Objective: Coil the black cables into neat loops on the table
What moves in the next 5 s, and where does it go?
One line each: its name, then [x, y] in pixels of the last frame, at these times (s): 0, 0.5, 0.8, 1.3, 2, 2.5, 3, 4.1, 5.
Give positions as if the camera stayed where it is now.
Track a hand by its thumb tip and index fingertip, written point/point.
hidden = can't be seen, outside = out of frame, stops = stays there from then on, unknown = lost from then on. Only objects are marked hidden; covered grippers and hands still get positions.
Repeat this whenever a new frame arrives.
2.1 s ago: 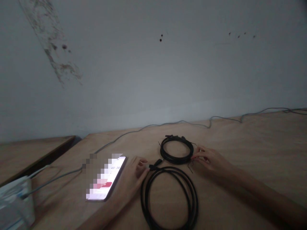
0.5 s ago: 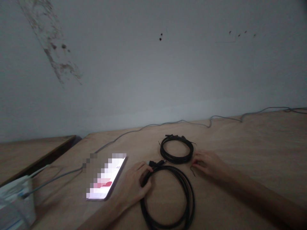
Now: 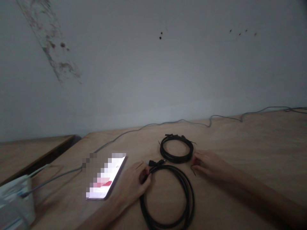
thin black twist tie: [193, 169] [192, 167] [192, 166] [192, 164] [189, 166] [188, 167] [187, 171] [190, 176] [180, 182]
left hand: [149, 175]/[148, 177] [149, 175]/[147, 178] [150, 174]/[147, 179] [150, 178]/[144, 183] stops
right hand: [195, 165]/[195, 166] [196, 163]/[196, 166] [197, 164]/[195, 166] [193, 160]/[192, 163] [192, 165]/[193, 167] [195, 168]/[193, 169] [188, 171]/[192, 172] [197, 173]/[197, 174] [188, 176]/[190, 180]

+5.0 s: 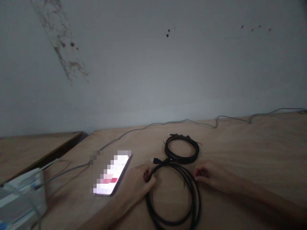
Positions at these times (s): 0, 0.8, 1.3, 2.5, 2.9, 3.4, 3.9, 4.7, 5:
left hand: [151, 177]/[147, 181] [154, 174]/[148, 180] [154, 174]/[147, 181] [164, 215]/[165, 164] [165, 203]/[163, 163] [161, 179]/[159, 161] [159, 177]/[160, 163] [156, 173]/[158, 167] [155, 173]/[157, 168]

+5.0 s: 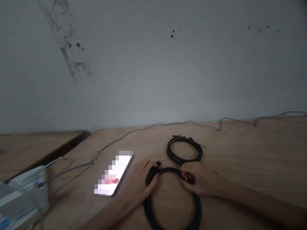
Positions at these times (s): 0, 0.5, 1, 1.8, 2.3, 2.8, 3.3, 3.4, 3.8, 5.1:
right hand: [187, 183]/[189, 183] [190, 180]/[192, 182] [187, 180]/[190, 177] [186, 179]/[190, 183] [192, 176]/[194, 180] unknown

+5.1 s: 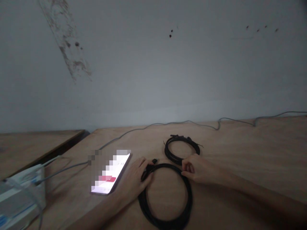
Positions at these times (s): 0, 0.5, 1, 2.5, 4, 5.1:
right hand: [184, 173]/[185, 175] [183, 174]/[183, 176] [189, 178]/[186, 181] [181, 176]/[186, 180] [186, 173]/[184, 177] [184, 173]/[187, 178]

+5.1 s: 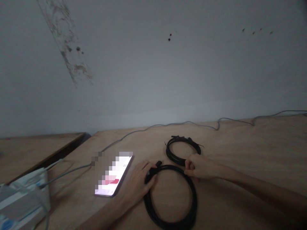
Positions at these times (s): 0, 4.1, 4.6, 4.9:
large black cable coil: [170, 197] hidden [179, 203] [176, 201]
left hand: [156, 176]/[158, 170] [151, 165]/[140, 183] [151, 166]/[141, 179] [152, 166]/[142, 179]

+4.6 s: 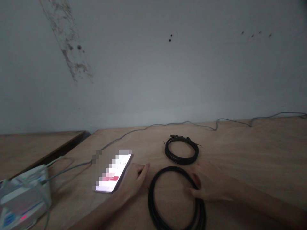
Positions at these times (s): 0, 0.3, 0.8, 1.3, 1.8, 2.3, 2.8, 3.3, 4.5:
large black cable coil: [177, 199] [173, 198] [169, 196] stops
thin black twist tie: hidden hidden [208, 170] [207, 169] [204, 170] [199, 170] [200, 168] [195, 166] hidden
left hand: [150, 164]/[140, 177] [151, 164]/[141, 177] [152, 163]/[144, 174] [155, 165]/[148, 174] [155, 166]/[149, 173] [155, 166]/[149, 174] [155, 167]/[150, 174] [156, 167]/[149, 173] [176, 173]/[173, 178]

